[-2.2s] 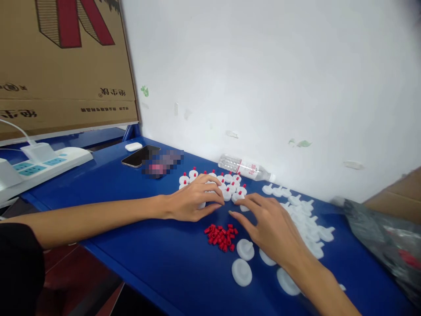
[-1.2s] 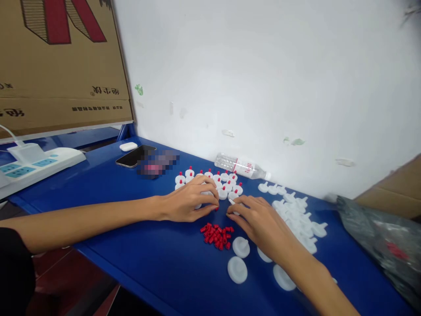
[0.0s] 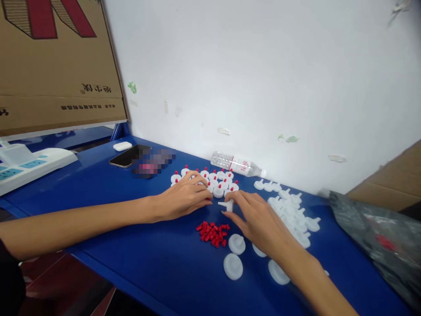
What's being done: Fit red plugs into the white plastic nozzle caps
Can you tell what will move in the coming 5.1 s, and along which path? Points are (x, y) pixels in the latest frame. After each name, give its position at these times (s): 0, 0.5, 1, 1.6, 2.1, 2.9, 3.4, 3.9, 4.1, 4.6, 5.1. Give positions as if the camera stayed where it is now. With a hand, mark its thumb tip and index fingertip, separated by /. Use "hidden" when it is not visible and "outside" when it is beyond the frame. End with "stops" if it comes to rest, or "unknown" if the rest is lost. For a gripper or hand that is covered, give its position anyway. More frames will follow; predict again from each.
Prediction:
white plastic nozzle cap: (228, 205) (224, 210) (225, 205) (220, 208) (216, 203) (207, 202) stops
white plastic nozzle cap: (259, 184) (259, 184) (259, 184) (259, 184) (262, 183) (269, 182) (250, 188) (246, 192) (245, 194) (238, 193) (228, 201)
small red plug: hidden hidden hidden hidden hidden hidden hidden hidden (210, 221) (213, 201) (213, 200)
left hand: (210, 202)/(211, 200) (215, 209)/(222, 201) (214, 205)/(220, 198) (210, 205)/(213, 210) (213, 201)/(217, 200) (208, 219)/(207, 218) (206, 212)/(206, 215) (204, 218)/(211, 223) (206, 221)/(212, 224) (211, 203)/(214, 203) (210, 200)/(214, 202)
right hand: (228, 213)/(226, 203) (224, 216)/(222, 209) (224, 212)/(223, 204) (221, 216)/(221, 215) (242, 196)/(239, 188) (253, 177)/(252, 177) (248, 192)/(240, 181) (243, 197)/(236, 185) (242, 198)/(234, 184) (242, 200)/(231, 183) (234, 204)/(218, 190)

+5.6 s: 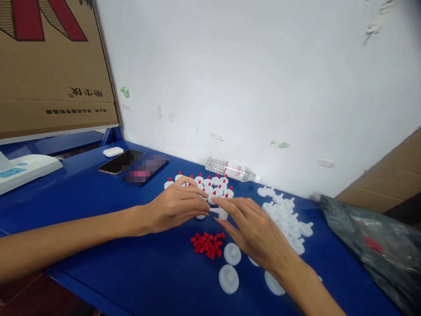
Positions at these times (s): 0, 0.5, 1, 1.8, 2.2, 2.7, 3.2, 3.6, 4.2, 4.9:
white plastic nozzle cap: (221, 212) (218, 215) (217, 214) (216, 214) (212, 216) stops
white plastic nozzle cap: (262, 191) (262, 191) (262, 191) (261, 192) (261, 192) (250, 196) (252, 193) (250, 193) (244, 198) (224, 208)
small red plug: (207, 210) (207, 210) (211, 209) (216, 207) (215, 208) stops
left hand: (206, 212)/(212, 213) (207, 212)/(210, 209) (199, 207)/(203, 219) (209, 213)/(217, 214) (207, 212)/(220, 209) (208, 218)/(220, 217) (209, 244)/(221, 240) (206, 224)/(211, 227) (208, 218)/(212, 217) (205, 204)/(216, 202)
right hand: (223, 218)/(213, 200) (218, 220)/(209, 203) (223, 218)/(205, 211) (259, 189)/(254, 182) (263, 190)/(260, 186) (255, 196)/(247, 195) (254, 197)/(247, 197) (250, 198)/(245, 194) (244, 204)/(233, 189) (229, 216)/(214, 198)

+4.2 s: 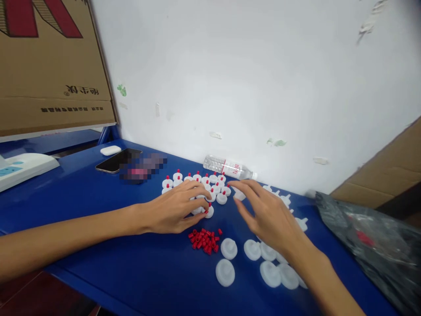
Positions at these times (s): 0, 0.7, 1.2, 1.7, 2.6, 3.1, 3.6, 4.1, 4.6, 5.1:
white plastic nozzle cap: (239, 194) (220, 204) (219, 202) (215, 206) (222, 205) stops
white plastic nozzle cap: hidden (269, 189) (269, 189) (269, 189) hidden hidden (250, 185) (229, 200) (233, 204) (232, 204)
small red plug: (207, 211) (207, 203) (207, 198) (206, 203) (224, 203) stops
left hand: (205, 214)/(208, 213) (201, 200)/(213, 199) (202, 200)/(213, 197) (200, 200)/(211, 203) (199, 203)/(204, 206) (200, 204)/(204, 208) (199, 205)/(203, 209) (199, 210)/(205, 212) (202, 254)/(227, 234) (204, 246)/(222, 233)
right hand: (240, 200)/(229, 186) (225, 212)/(211, 194) (221, 211)/(214, 193) (223, 214)/(208, 207) (244, 193)/(236, 192) (266, 187)/(263, 187) (255, 188)/(248, 185) (233, 203)/(225, 203) (235, 201)/(231, 208) (234, 203)/(232, 210)

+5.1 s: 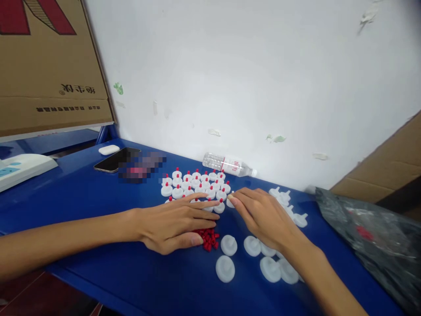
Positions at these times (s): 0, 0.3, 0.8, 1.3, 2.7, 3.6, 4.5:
white plastic nozzle cap: (231, 201) (233, 200) (236, 195) (219, 205) (216, 210) (235, 200) (235, 200)
white plastic nozzle cap: (229, 245) (229, 245) (229, 245) (229, 245) (229, 245) (229, 245) (230, 230)
small red plug: hidden hidden hidden (211, 199) (207, 206) hidden (238, 195)
left hand: (203, 243)/(221, 230) (203, 226)/(211, 221) (202, 212)/(214, 214) (202, 210)/(214, 205) (207, 206)/(208, 208) (204, 209)/(212, 209) (204, 224)/(206, 225)
right hand: (233, 199)/(231, 207) (235, 198)/(234, 206) (234, 200)/(227, 191) (219, 214)/(211, 195) (216, 216)/(216, 215) (239, 194)/(235, 195) (229, 230)/(232, 231)

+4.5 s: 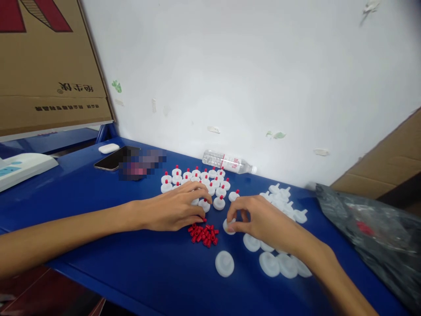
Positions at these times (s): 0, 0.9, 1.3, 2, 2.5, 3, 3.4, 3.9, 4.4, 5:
white plastic nozzle cap: (230, 226) (231, 212) (227, 207) (219, 205) (218, 205) (214, 212) (236, 197) (236, 208) stops
white plastic nozzle cap: (251, 241) (251, 241) (251, 241) (251, 241) (251, 241) (251, 241) (251, 241) (251, 241) (251, 241) (243, 227)
small red plug: hidden hidden (204, 200) (205, 201) (205, 202) (204, 208) (227, 198) (235, 201) stops
left hand: (203, 220)/(206, 222) (202, 215)/(206, 218) (204, 204)/(212, 201) (206, 208)/(212, 207) (206, 207)/(210, 202) (207, 209)/(204, 216) (204, 215)/(210, 215) (197, 227)/(194, 226) (198, 221)/(196, 222) (199, 218)/(200, 219)
right hand: (228, 226)/(231, 227) (229, 216)/(230, 207) (224, 212)/(221, 199) (214, 214)/(213, 199) (212, 215)/(213, 198) (209, 219)/(209, 198) (235, 196)/(230, 193) (234, 205)/(235, 204) (249, 239)/(243, 225) (241, 225)/(240, 222)

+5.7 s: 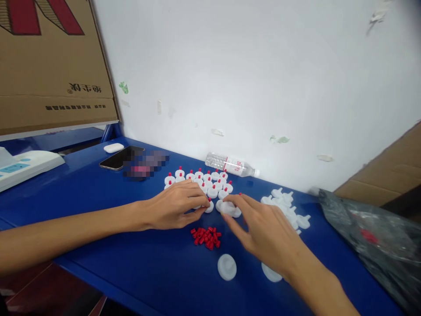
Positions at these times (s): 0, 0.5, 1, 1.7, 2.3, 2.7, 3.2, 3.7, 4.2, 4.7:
white plastic nozzle cap: (228, 209) (222, 215) (221, 210) (216, 221) (221, 212) (268, 187) (249, 203) stops
white plastic nozzle cap: hidden hidden hidden hidden hidden (266, 230) (266, 230) (266, 230) (255, 225) (251, 223)
small red plug: hidden (210, 201) (210, 206) (205, 216) (212, 211) (258, 185) (252, 196) stops
left hand: (205, 208)/(210, 210) (209, 213)/(218, 210) (210, 210)/(215, 204) (206, 217)/(204, 224) (212, 216)/(212, 216) (213, 229)/(217, 230) (211, 235)/(218, 236) (208, 229)/(213, 230) (205, 227)/(211, 232) (204, 229)/(206, 233)
right hand: (228, 214)/(226, 203) (216, 221)/(221, 209) (217, 217)/(218, 201) (209, 229)/(213, 210) (227, 215)/(222, 204) (262, 187)/(263, 185) (252, 198)/(252, 195) (265, 215)/(265, 212) (260, 222)/(256, 225) (252, 230)/(250, 220)

